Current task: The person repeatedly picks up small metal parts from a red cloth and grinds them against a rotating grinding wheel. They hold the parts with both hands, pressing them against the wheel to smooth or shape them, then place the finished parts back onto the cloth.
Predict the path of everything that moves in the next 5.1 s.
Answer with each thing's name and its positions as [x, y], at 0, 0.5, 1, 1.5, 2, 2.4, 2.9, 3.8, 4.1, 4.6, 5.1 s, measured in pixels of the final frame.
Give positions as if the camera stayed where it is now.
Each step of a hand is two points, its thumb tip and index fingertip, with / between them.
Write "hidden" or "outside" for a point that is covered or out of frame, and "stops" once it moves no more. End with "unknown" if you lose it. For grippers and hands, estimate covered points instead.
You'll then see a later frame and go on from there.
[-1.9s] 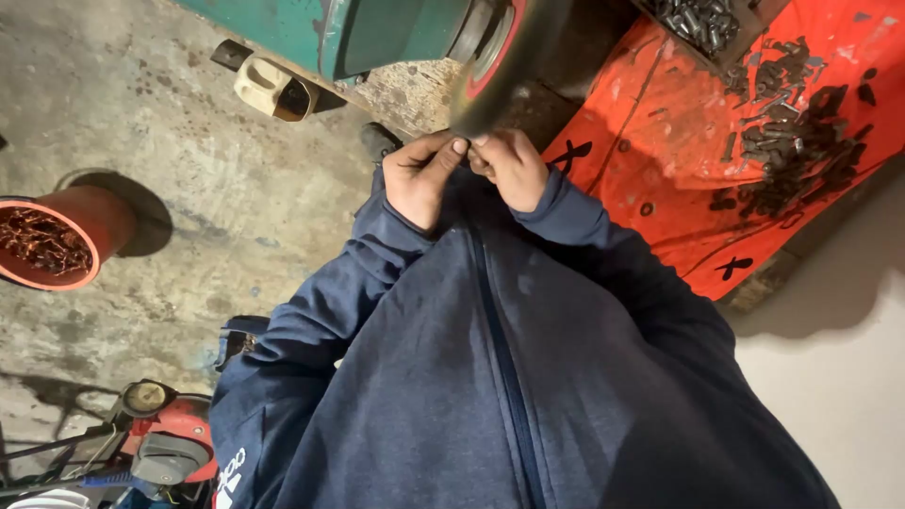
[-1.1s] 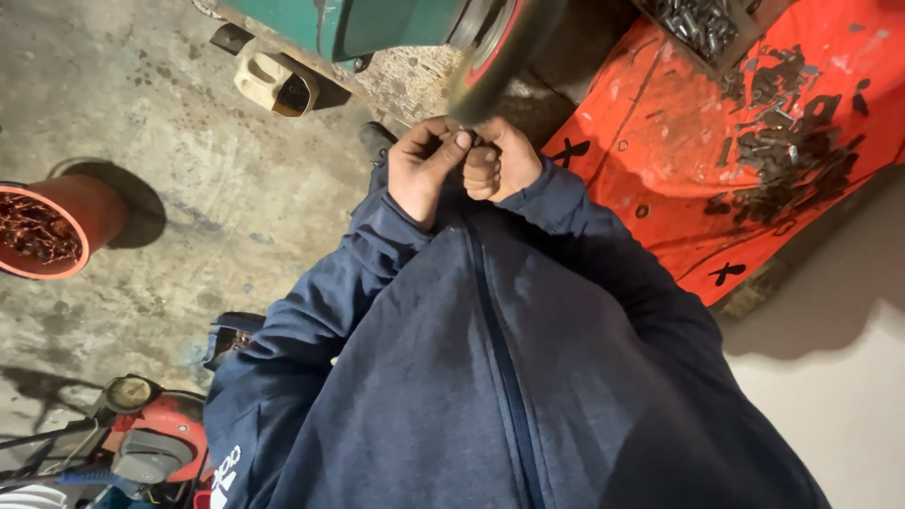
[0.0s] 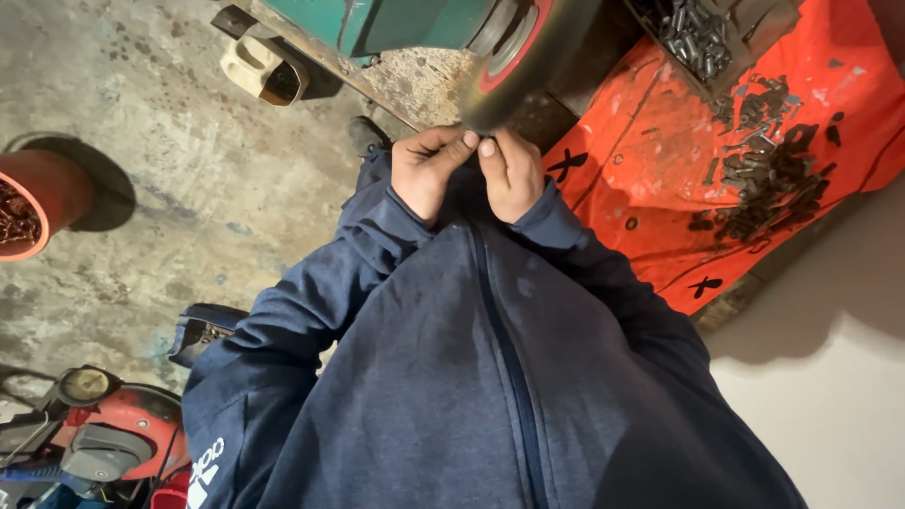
small metal bolt: [479, 136] [478, 133] [471, 130] [460, 144] [468, 150] [470, 147] [473, 149] stops
left hand: [468, 140]/[476, 135] [469, 142]/[475, 131] [462, 139]/[469, 128] [450, 152]/[455, 146] [458, 164]/[464, 149] [461, 160]/[466, 139] [459, 154]/[472, 148] [466, 148]/[467, 154] [465, 144]/[472, 145] [467, 144]/[481, 133] [464, 142]/[470, 148]
right hand: [485, 138]/[475, 126] [491, 130]/[487, 156] [481, 132]/[470, 151] [463, 151]/[471, 139] [473, 152]/[477, 141] [475, 149]/[481, 140] [480, 152]/[487, 145] [484, 144]/[481, 155] [487, 139]/[475, 149] stops

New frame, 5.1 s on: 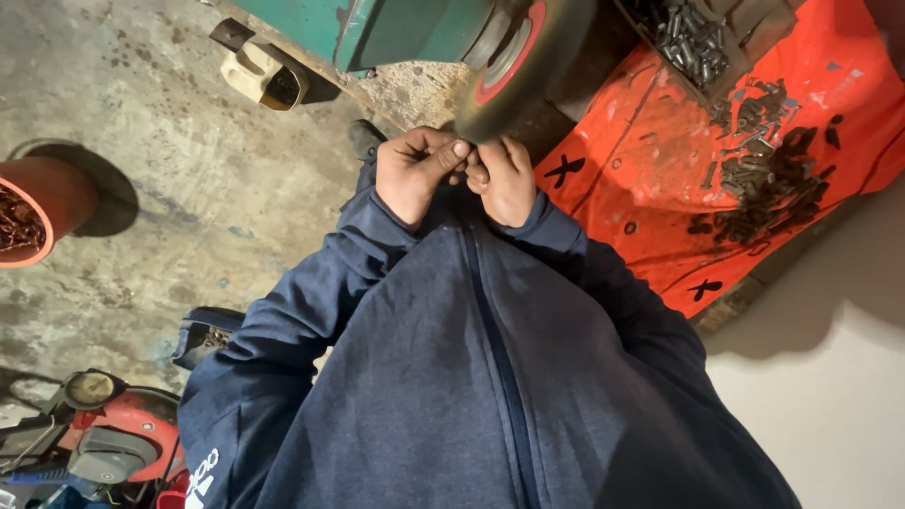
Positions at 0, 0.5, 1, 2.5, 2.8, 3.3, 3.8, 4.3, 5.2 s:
small metal bolt: [472, 146] [473, 140] [477, 140] [484, 144] [485, 149] [576, 126] hidden hidden hidden
small metal bolt: hidden hidden hidden hidden hidden hidden hidden [727, 196] [714, 143]
left hand: [460, 145]/[466, 151] [463, 140]/[470, 142] [465, 139]/[466, 139] [472, 144]/[468, 150] [474, 155]/[473, 161] [492, 199]/[503, 172] [463, 206]/[476, 212] [525, 214]/[514, 226] [520, 228]/[519, 225]
right hand: [485, 135]/[477, 150] [485, 126]/[482, 155] [489, 132]/[492, 153] [499, 136]/[489, 160] [497, 146]/[460, 146] [593, 122]/[584, 142] [722, 82]/[725, 93] [734, 197]/[736, 197] [719, 150]/[716, 137]

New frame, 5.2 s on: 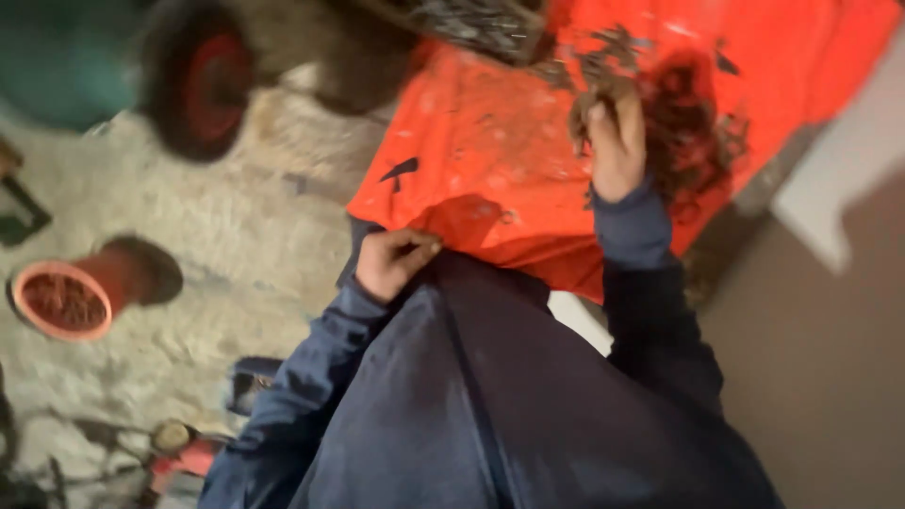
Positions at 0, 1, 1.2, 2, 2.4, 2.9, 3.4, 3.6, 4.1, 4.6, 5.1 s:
small metal bolt: [591, 99] [325, 196] [328, 178] [324, 173] [331, 174] [333, 171] [328, 170] [331, 169] [336, 171] stops
left hand: [431, 248]/[434, 244] [329, 206]/[341, 189] [328, 189]/[340, 174] [324, 183]/[334, 172] [329, 182]/[336, 174] [332, 181]/[338, 173] [317, 179]/[329, 166] [313, 178]/[331, 173] [317, 181]/[329, 169] [327, 181]/[332, 169] [321, 177]/[327, 172]
right hand: [598, 106]/[593, 91] [320, 198]/[315, 187] [333, 180]/[329, 167] [318, 171]/[319, 163] [321, 173]/[333, 181] [328, 168]/[335, 183] [331, 166]/[332, 176] [344, 162]/[343, 177] [350, 159]/[344, 172] [350, 157]/[360, 182] [356, 156]/[366, 175]

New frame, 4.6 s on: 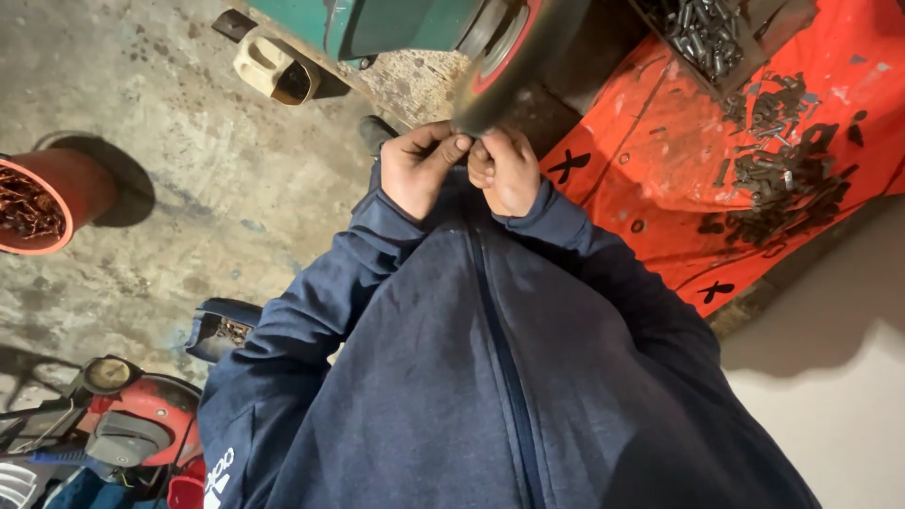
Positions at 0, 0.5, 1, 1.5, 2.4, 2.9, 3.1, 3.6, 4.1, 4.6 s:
left hand: [463, 142]/[466, 130] [460, 136]/[461, 131] [466, 144]/[460, 143] [459, 157]/[467, 142] [461, 149]/[471, 153] [456, 141]/[462, 133] [455, 143]/[464, 137] [457, 143]/[465, 138] [457, 145]/[462, 140] [454, 142]/[459, 144]
right hand: [486, 124]/[486, 153] [483, 124]/[488, 147] [486, 128]/[501, 157] [460, 158]/[460, 160] [481, 152]/[478, 169] [466, 147]/[458, 165] stops

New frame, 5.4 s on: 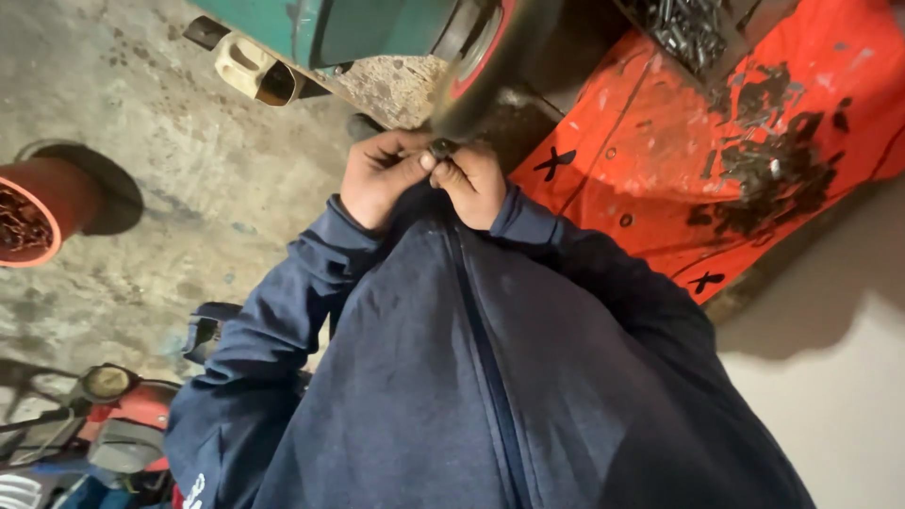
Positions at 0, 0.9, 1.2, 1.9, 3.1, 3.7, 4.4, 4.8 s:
small metal bolt: [440, 151] [451, 170] [456, 163] [462, 152] [452, 161] [460, 149] [455, 140] [453, 153]
left hand: [426, 156]/[437, 146] [441, 175]/[442, 151] [437, 168]/[442, 155] [445, 149]/[443, 145] [436, 163]/[441, 153] [447, 152]/[451, 158] [445, 138]/[441, 142] [437, 159]/[449, 158]
right hand: [433, 162]/[431, 165] [468, 172]/[458, 179] [480, 162]/[448, 165] [486, 149]/[467, 157] [460, 171]/[459, 156] [480, 154]/[478, 164] [484, 139]/[467, 155] [470, 155]/[455, 170]

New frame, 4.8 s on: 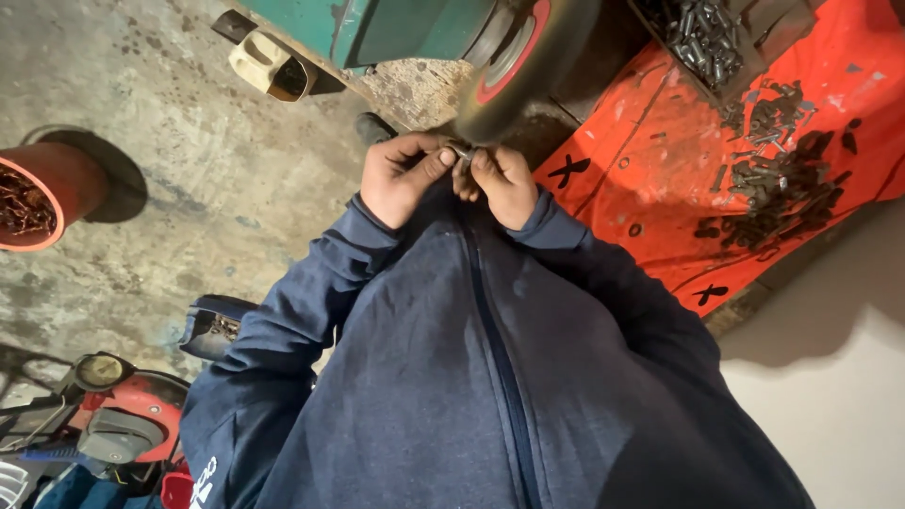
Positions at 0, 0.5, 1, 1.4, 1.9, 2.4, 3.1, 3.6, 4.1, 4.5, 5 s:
small metal bolt: [462, 153] [470, 149] [467, 146] [465, 144] [468, 157] [468, 151] [470, 147] [473, 140] [474, 135] [468, 136] [467, 131]
left hand: [448, 157]/[459, 157] [456, 153]/[462, 151] [457, 149]/[458, 151] [453, 145]/[455, 149] [450, 159]/[455, 158] [459, 152]/[463, 161] [456, 150]/[462, 148] [459, 147]/[470, 137] [463, 142]/[469, 136] [456, 144]/[457, 135] [458, 140]/[453, 136]
right hand: [478, 155]/[462, 170] [489, 157]/[471, 164] [493, 146]/[475, 166] [493, 145]/[477, 167] [474, 162]/[475, 162] [487, 154]/[469, 159] [495, 143]/[470, 160] [471, 154]/[476, 141] [483, 142]/[474, 133] [476, 144]/[462, 147] [472, 142]/[459, 141]

